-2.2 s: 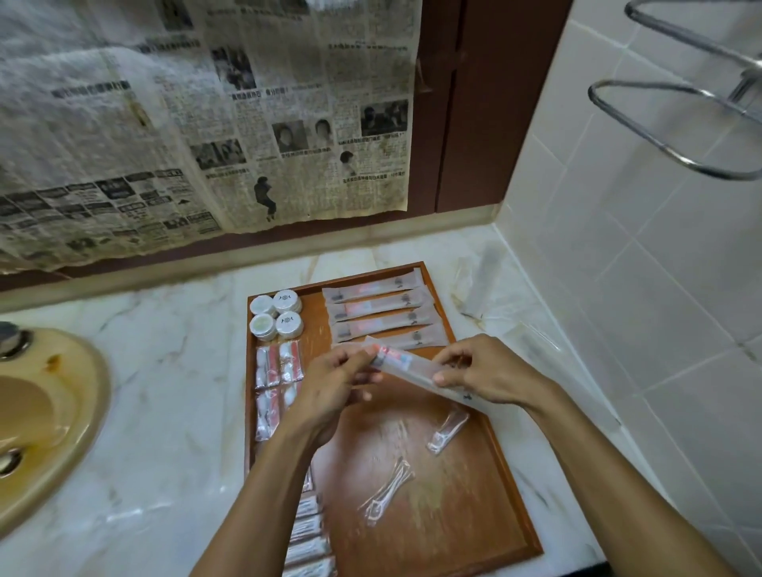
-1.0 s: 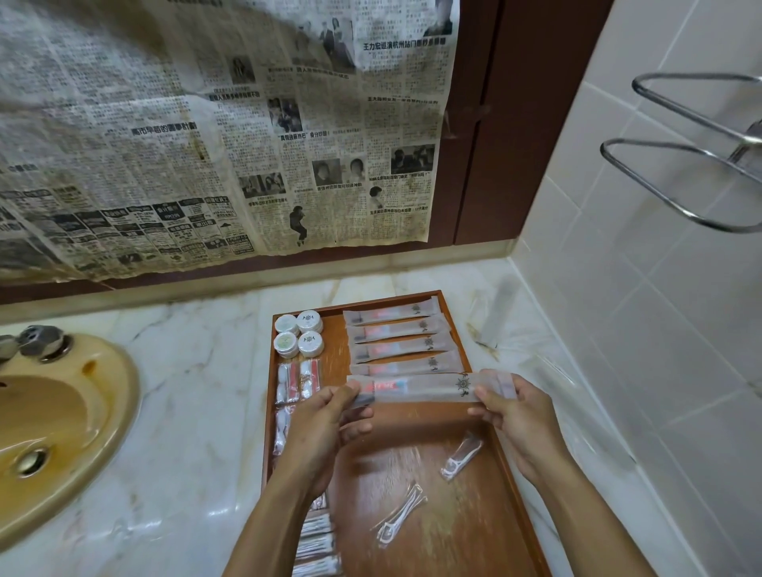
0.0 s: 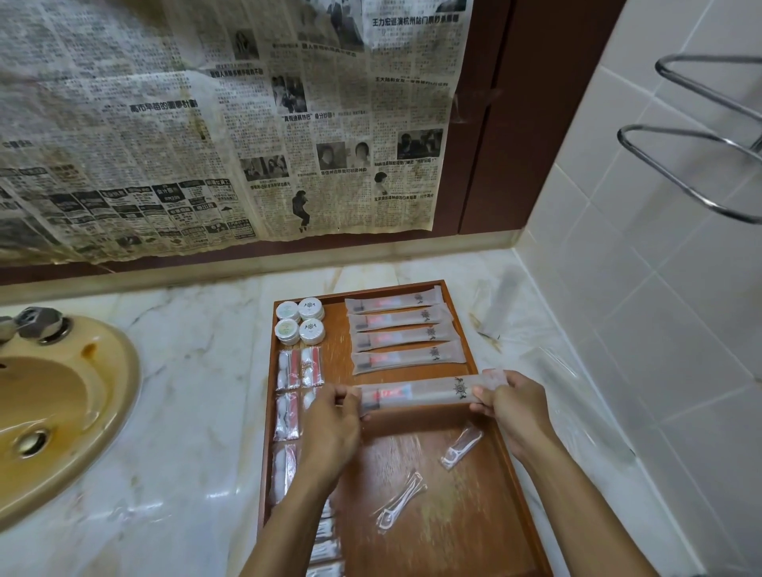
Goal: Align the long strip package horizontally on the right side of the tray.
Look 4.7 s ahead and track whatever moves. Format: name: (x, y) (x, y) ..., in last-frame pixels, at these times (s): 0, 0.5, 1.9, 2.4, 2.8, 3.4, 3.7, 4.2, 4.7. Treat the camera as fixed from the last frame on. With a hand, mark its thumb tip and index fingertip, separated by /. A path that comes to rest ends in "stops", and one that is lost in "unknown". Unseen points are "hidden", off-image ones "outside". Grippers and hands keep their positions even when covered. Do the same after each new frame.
long frosted toothbrush package with pink contents: (426, 391) (414, 380) (414, 368) stops
long frosted white comb package: (502, 302) (502, 302) (502, 302) (502, 302) (502, 302) (502, 302) (502, 302) (501, 296) (525, 303)
left hand: (355, 386)/(359, 400) (345, 383)/(349, 392) (353, 376)/(354, 384) (354, 376)/(355, 382) (356, 377)/(354, 383) (431, 324)/(426, 328) (493, 317)/(483, 312) (494, 329)/(488, 325) (479, 331)/(481, 325)
right hand: (481, 387)/(479, 379) (486, 374)/(479, 376) (473, 365)/(473, 364) (471, 368)/(471, 366) (472, 370)/(473, 364) (522, 383)/(525, 378) (537, 414)/(539, 395) (539, 418)/(541, 396) (540, 360)/(543, 357)

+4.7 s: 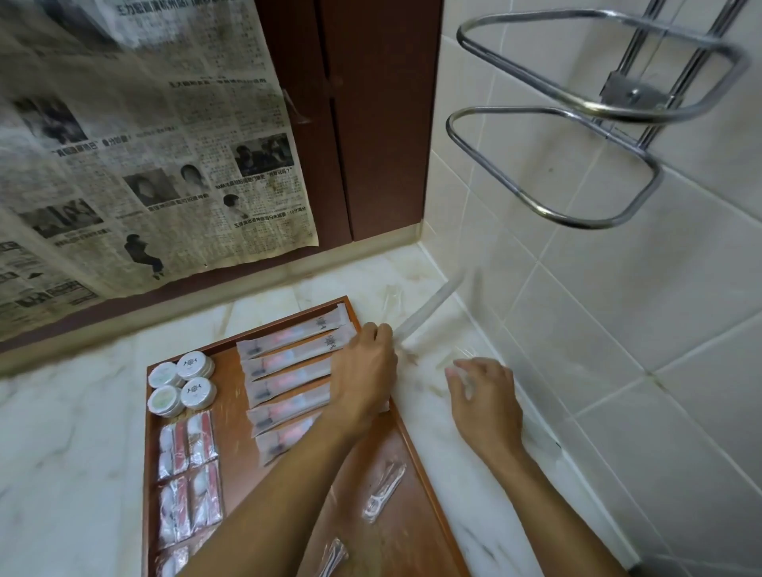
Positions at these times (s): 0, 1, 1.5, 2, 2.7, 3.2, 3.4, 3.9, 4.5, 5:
long frosted white comb package: (426, 310) (309, 445) (312, 475) (309, 469) (308, 468) (305, 474) (301, 478) (296, 490) stops
plastic floss fork in clear wrapper: (383, 490) (383, 490) (383, 490) (383, 490) (383, 490) (383, 490) (383, 490) (383, 502) (399, 557) (400, 553)
left hand: (381, 355)/(380, 350) (249, 466)/(253, 468) (260, 503)/(257, 505) (268, 477)/(262, 485) (271, 473)/(255, 479) (269, 472)/(255, 477) (266, 475)/(255, 480) (287, 517)/(263, 519) (284, 517)/(263, 524) (279, 501)/(266, 498)
right hand: (449, 373)/(454, 366) (366, 398)/(365, 400) (389, 432)/(385, 437) (390, 426)/(396, 426) (394, 429)/(400, 423) (390, 426)/(398, 413) (389, 430)/(391, 416) (375, 513)/(374, 500) outside/(389, 562) (464, 443)/(456, 434)

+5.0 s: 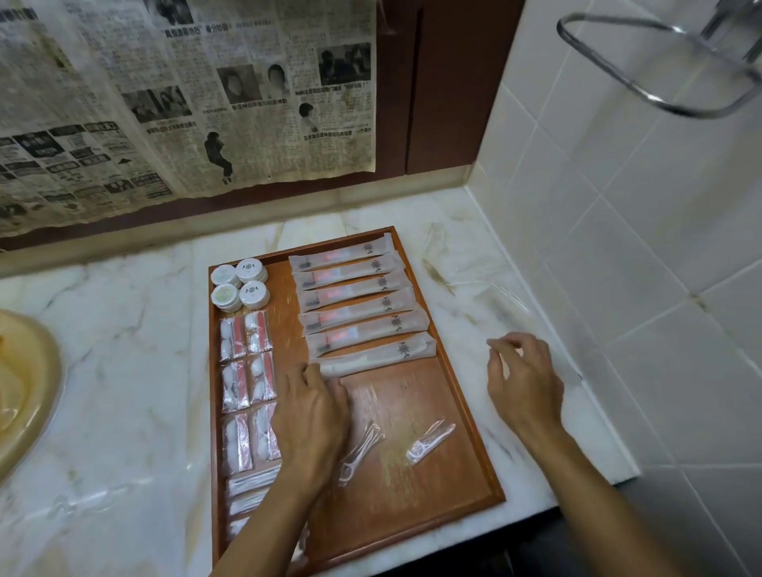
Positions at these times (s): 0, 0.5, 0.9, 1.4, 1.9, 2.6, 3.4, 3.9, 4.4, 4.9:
long frosted white comb package: (522, 328) (526, 327) (510, 287) (441, 304) (395, 342) (376, 387) (374, 381) (376, 380) (375, 381) (383, 380)
left hand: (329, 385)/(318, 381) (397, 347)/(386, 335) (439, 342)/(437, 343) (404, 352)/(412, 356) (335, 364)/(340, 355) (323, 398)/(311, 402) (329, 388)/(311, 394) (329, 388)/(310, 394) (333, 387)/(316, 383) (357, 453)/(350, 442)
right hand: (498, 358)/(492, 349) (530, 331)/(533, 329) (507, 293)/(508, 296) (432, 318)/(426, 310) (468, 287)/(438, 311) (438, 362)/(440, 376) (443, 365)/(444, 361) (442, 367)/(447, 357) (432, 377)/(436, 374) (443, 462)/(424, 450)

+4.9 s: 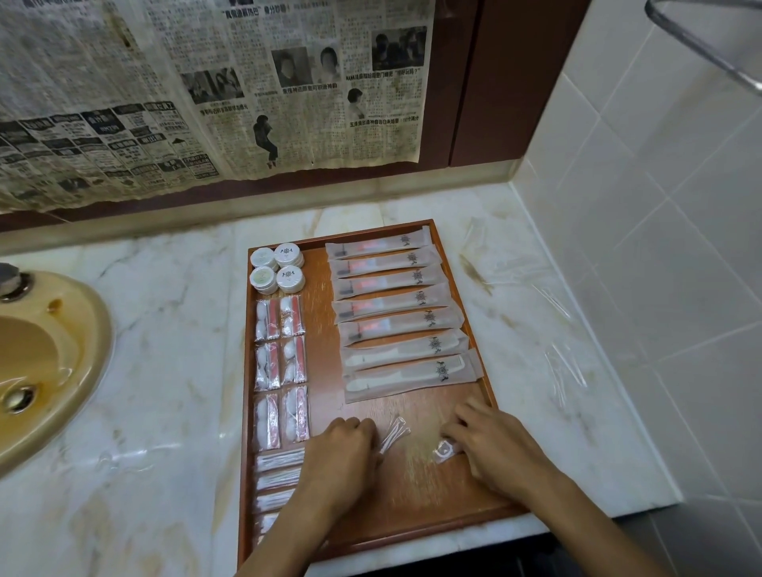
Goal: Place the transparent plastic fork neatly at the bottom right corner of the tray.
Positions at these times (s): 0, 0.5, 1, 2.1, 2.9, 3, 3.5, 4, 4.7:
plastic floss fork in clear wrapper: (388, 438) (388, 414) (388, 405) (393, 405) (384, 408) stops
plastic floss fork in clear wrapper: (451, 446) (450, 446) (431, 400) (430, 400) (441, 396) stops
plastic floss fork in clear wrapper: (556, 379) (556, 379) (556, 379) (556, 379) (556, 379) (561, 380) (558, 373) (467, 350) (389, 444)
plastic floss fork in clear wrapper: (568, 364) (568, 364) (568, 364) (568, 364) (576, 379) (583, 375) (611, 354) (548, 353) (444, 436)
left hand: (383, 445)/(376, 433) (368, 402)/(377, 394) (354, 445)/(361, 429) (382, 443)/(386, 421) (534, 352)/(537, 342) (543, 355)/(551, 340) (509, 367)/(513, 368) (441, 360)/(441, 353) (368, 428)/(373, 422)
right hand: (469, 464)/(450, 450) (463, 435)/(438, 421) (450, 404)/(438, 392) (454, 429)/(435, 405) (591, 373)/(586, 370) (594, 377)/(591, 375) (606, 354)/(608, 349) (525, 352)/(524, 350) (452, 422)/(444, 423)

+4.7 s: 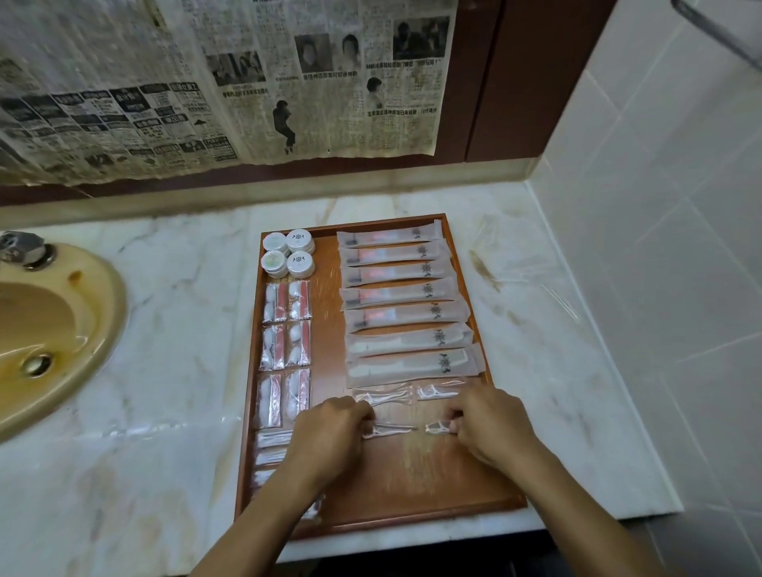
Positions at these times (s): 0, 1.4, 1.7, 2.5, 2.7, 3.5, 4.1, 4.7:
plastic floss fork in clear wrapper: (387, 429) (392, 413) (394, 413) (386, 420) stops
plastic floss fork in clear wrapper: (442, 427) (434, 411) (433, 413) (444, 414) stops
plastic floss fork in clear wrapper: (561, 301) (561, 301) (561, 301) (565, 304) (565, 318) (555, 313) (461, 334) (441, 427)
plastic floss fork in clear wrapper: (517, 277) (517, 277) (517, 277) (517, 277) (518, 277) (524, 277) (421, 328) (386, 432)
left hand: (368, 413)/(373, 408) (381, 439)/(385, 425) (385, 436)/(387, 425) (495, 278)/(495, 274) (516, 276)/(507, 265) (514, 289)/(530, 250) (408, 320)/(404, 326) (370, 429)/(365, 440)
right hand: (451, 413)/(443, 415) (453, 431)/(441, 422) (453, 431)/(440, 420) (562, 325)/(562, 308) (553, 343)/(558, 339) (548, 317)/(554, 316) (468, 336)/(461, 336) (459, 429)/(449, 427)

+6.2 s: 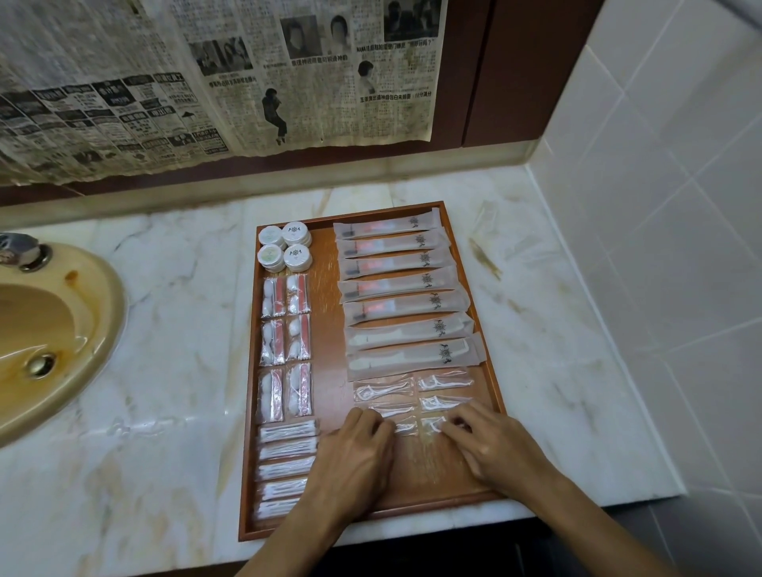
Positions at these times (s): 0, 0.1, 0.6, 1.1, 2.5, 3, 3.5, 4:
plastic floss fork in clear wrapper: (485, 219) (485, 219) (485, 219) hidden (414, 337) (398, 453) (398, 451) (406, 448)
plastic floss fork in clear wrapper: hidden hidden hidden (557, 253) (467, 308) (442, 443) stops
left hand: (385, 450)/(384, 444) (386, 448)/(385, 445) (417, 347)/(411, 344) (512, 248)/(501, 237) (399, 345)/(394, 345) (379, 450)/(377, 450) (378, 477)/(365, 464) (384, 478)/(389, 466)
right hand: (460, 440)/(447, 430) (459, 442)/(447, 429) (484, 366)/(474, 358) (553, 269)/(546, 258) (474, 303)/(464, 300) (447, 429)/(440, 431) (449, 439)/(445, 441) (457, 459)/(450, 455)

